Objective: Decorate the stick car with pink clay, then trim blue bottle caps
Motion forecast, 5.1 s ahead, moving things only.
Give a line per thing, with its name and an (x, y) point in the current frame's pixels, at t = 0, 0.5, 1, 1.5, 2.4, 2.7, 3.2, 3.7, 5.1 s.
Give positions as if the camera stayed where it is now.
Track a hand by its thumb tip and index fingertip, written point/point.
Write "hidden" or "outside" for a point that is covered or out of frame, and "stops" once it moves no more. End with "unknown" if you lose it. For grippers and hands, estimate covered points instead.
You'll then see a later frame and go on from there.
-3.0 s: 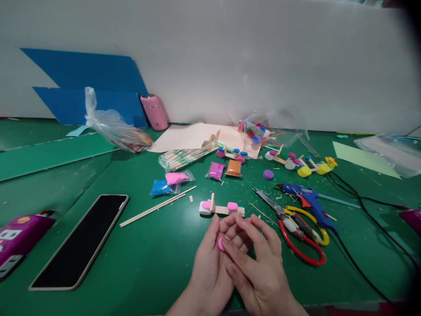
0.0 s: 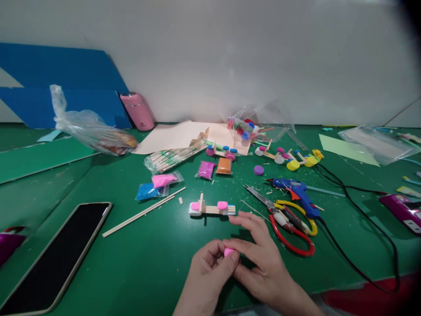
small pink clay piece: (229, 253) (233, 262) (232, 256) (234, 256) (234, 250) (234, 252) (233, 253) (236, 255) (236, 250)
left hand: (239, 250)/(240, 254) (238, 256)/(237, 260) (234, 250)/(234, 262) (238, 252)/(241, 263) (238, 246)/(238, 252) (238, 250)/(238, 256) (238, 252)/(238, 260) (234, 248)/(238, 256) (227, 241)/(238, 251)
right hand: (236, 257)/(225, 245) (231, 274)/(221, 248) (226, 274)/(223, 246) (229, 271)/(224, 248) (232, 256)/(225, 240) (233, 257)/(225, 243) (233, 259)/(224, 246) (230, 260)/(223, 248) (236, 259)/(233, 243)

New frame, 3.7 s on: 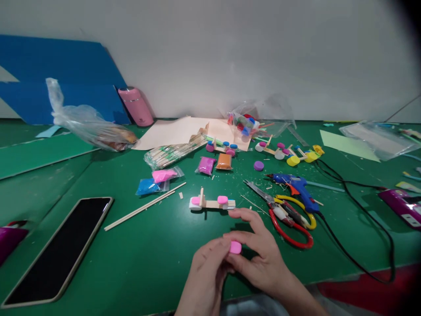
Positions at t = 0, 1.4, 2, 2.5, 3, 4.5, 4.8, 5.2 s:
small pink clay piece: (236, 248) (236, 242) (234, 243) (240, 240) (236, 204) (232, 201) stops
left hand: (234, 240)/(238, 248) (227, 234)/(237, 243) (231, 235)/(239, 240) (235, 233)/(241, 239) (230, 225)/(233, 227) (224, 223)/(226, 217) (225, 227)/(228, 216) (232, 234)/(234, 210)
right hand: (230, 252)/(223, 240) (236, 251)/(233, 236) (235, 254)/(232, 236) (244, 245)/(238, 234) (240, 208)/(235, 200) (235, 204)/(231, 197) stops

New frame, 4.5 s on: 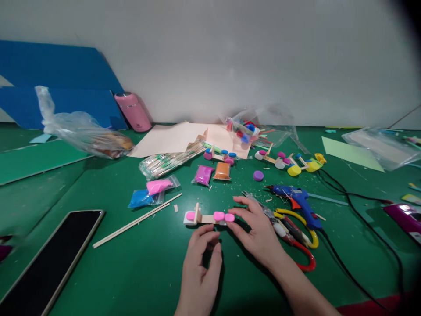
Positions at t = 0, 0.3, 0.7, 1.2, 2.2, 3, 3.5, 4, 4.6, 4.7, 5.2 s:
small pink clay piece: (230, 218) (229, 219) (230, 218) (230, 217) (230, 217) (230, 218) (229, 218) (230, 218) (232, 216) (234, 226) (237, 258)
left hand: (220, 244)/(223, 237) (221, 248)/(225, 236) (229, 255)/(231, 229) (224, 252)/(224, 228) (224, 249)/(224, 225) (224, 250)/(224, 226) (224, 250)/(224, 226) (226, 252)/(229, 228) (230, 248)/(230, 240) (232, 244)/(232, 243) (239, 250)/(237, 261)
right hand: (233, 222)/(228, 213) (232, 223)/(228, 212) (233, 224)/(229, 213) (232, 222)/(228, 213) (233, 224)/(227, 212) (234, 226)/(230, 209) (234, 223)/(228, 213) (234, 222)/(228, 213) (235, 221)/(231, 212) (238, 232)/(233, 222) (274, 241)/(270, 221)

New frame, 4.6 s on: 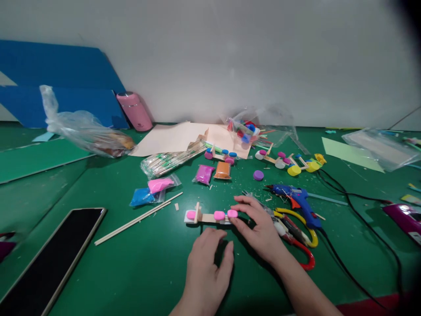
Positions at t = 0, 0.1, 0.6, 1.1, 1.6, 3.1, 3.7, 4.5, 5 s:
small pink clay piece: (232, 214) (235, 224) (238, 255) (244, 260) (244, 251) (223, 243) stops
blue hot glue gun: (297, 196) (297, 196) (297, 196) (297, 195) (298, 206) (277, 226) stops
left hand: (230, 246)/(230, 238) (232, 242)/(232, 241) (239, 248)/(238, 258) (247, 254)/(243, 262) (249, 247)/(246, 255) (222, 243)/(225, 242) stops
right hand: (235, 220)/(231, 211) (238, 230)/(233, 220) (273, 239)/(269, 220) (300, 209)/(302, 201) (303, 228)/(294, 218) (282, 256)/(275, 229) (281, 254)/(274, 230) (284, 255)/(277, 233) (281, 252)/(274, 230)

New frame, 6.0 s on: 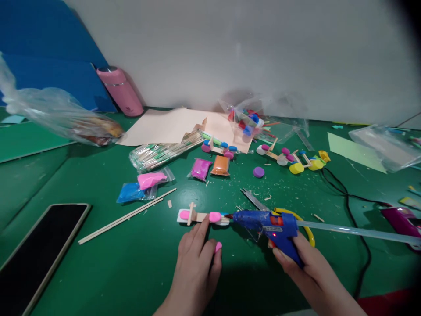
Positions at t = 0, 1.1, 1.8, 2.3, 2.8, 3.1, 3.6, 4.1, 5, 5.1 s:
small pink clay piece: (218, 247) (218, 246) (218, 247) (218, 247) (226, 260) (234, 256) (234, 252) (230, 251) (227, 220) (226, 219)
blue hot glue gun: (275, 226) (281, 226) (278, 230) (294, 212) (299, 195) stops
left hand: (216, 246)/(219, 246) (216, 247)/(220, 245) (215, 247)/(219, 247) (216, 249)/(220, 246) (230, 260)/(229, 265) (238, 251)/(235, 260) (236, 253)/(237, 262) (239, 249)/(234, 261) (213, 245)/(212, 221) (213, 244)/(212, 220)
right hand: (278, 251)/(269, 234) (283, 252)/(273, 234) (282, 257)/(272, 240) (297, 238)/(293, 231) (307, 209)/(310, 202) (259, 257)/(254, 235) (233, 260)/(232, 248) (233, 261)/(228, 247) (230, 224)/(223, 214) (230, 224)/(223, 213)

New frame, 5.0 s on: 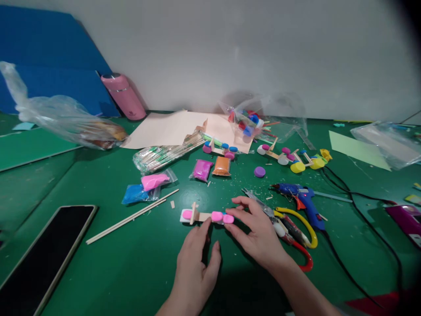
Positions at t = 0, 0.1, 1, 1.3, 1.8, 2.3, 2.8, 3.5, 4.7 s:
right hand: (232, 223)/(224, 213) (231, 223)/(224, 213) (231, 227)/(226, 213) (230, 222)/(224, 217) (231, 220)/(225, 208) (230, 216)/(224, 202) (229, 218)/(222, 202) (235, 214)/(229, 203) (230, 223)/(224, 211)

